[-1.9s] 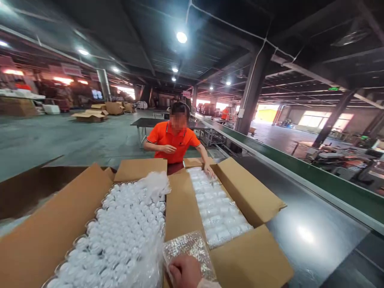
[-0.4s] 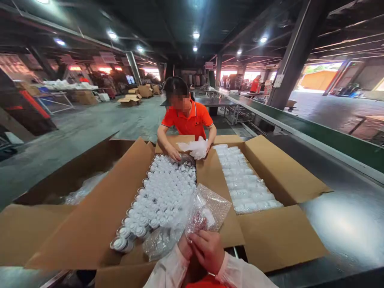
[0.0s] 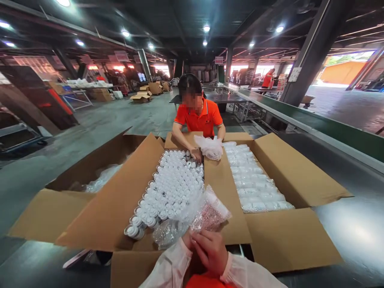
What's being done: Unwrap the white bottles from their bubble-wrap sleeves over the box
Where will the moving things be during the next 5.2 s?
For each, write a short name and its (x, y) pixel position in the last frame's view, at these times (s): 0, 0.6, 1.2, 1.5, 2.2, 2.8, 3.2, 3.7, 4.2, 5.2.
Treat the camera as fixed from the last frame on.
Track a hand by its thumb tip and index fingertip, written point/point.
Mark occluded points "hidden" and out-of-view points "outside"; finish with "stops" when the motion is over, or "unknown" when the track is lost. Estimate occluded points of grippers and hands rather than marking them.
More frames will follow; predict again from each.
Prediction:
white bottle: hidden (199, 260) (204, 223) (202, 225) (213, 235) (266, 193) (259, 187) (259, 187) hidden hidden
clear bubble-wrap sleeve: (209, 212) (192, 247) (202, 205) (199, 224) (213, 234) (265, 192) (259, 187) (259, 187) hidden hidden
right hand: (195, 244)/(188, 237) (209, 238)/(209, 232) (211, 229)/(207, 211) (211, 228)/(209, 227) (223, 223)/(220, 221) (266, 201)/(260, 190) (259, 186)/(258, 182) (255, 182)/(255, 180) (267, 169)/(269, 165) (182, 264)/(180, 272)

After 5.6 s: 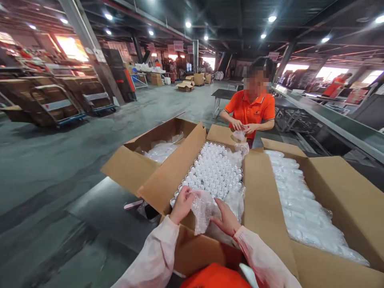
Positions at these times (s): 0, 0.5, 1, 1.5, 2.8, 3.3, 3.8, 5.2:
white bottle: hidden hidden (177, 202) (189, 208) (246, 214) (248, 215) (240, 247) (242, 226)
clear bubble-wrap sleeve: (203, 210) (211, 218) (251, 208) (246, 210) (251, 208) (245, 215) (232, 233) (243, 220)
left hand: (195, 194)/(193, 196) (203, 199)/(199, 199) (175, 203)/(176, 202) (185, 206)/(183, 198) (245, 217)/(242, 222) (244, 207)/(247, 215) (222, 210)/(226, 195) (240, 234)/(240, 222)
right hand: (211, 217)/(213, 199) (232, 215)/(227, 213) (261, 226)/(254, 223) (255, 224)/(254, 227) (241, 228)/(234, 218) (234, 236)/(229, 223) (258, 251)/(247, 239) (256, 220)/(254, 228)

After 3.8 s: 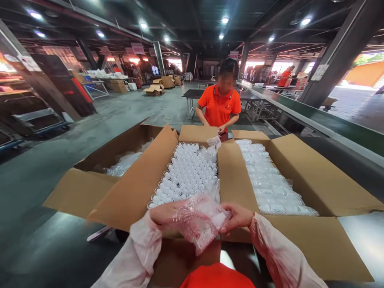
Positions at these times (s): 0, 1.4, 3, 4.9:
white bottle: (209, 232) (214, 212) (275, 175) hidden
clear bubble-wrap sleeve: (201, 222) (214, 206) (275, 175) hidden
left hand: (185, 203)/(193, 187) (211, 220)/(212, 209) unknown
right hand: (224, 230)/(217, 223) (225, 202)/(225, 210) (275, 170)/(276, 163) (187, 225)/(187, 227)

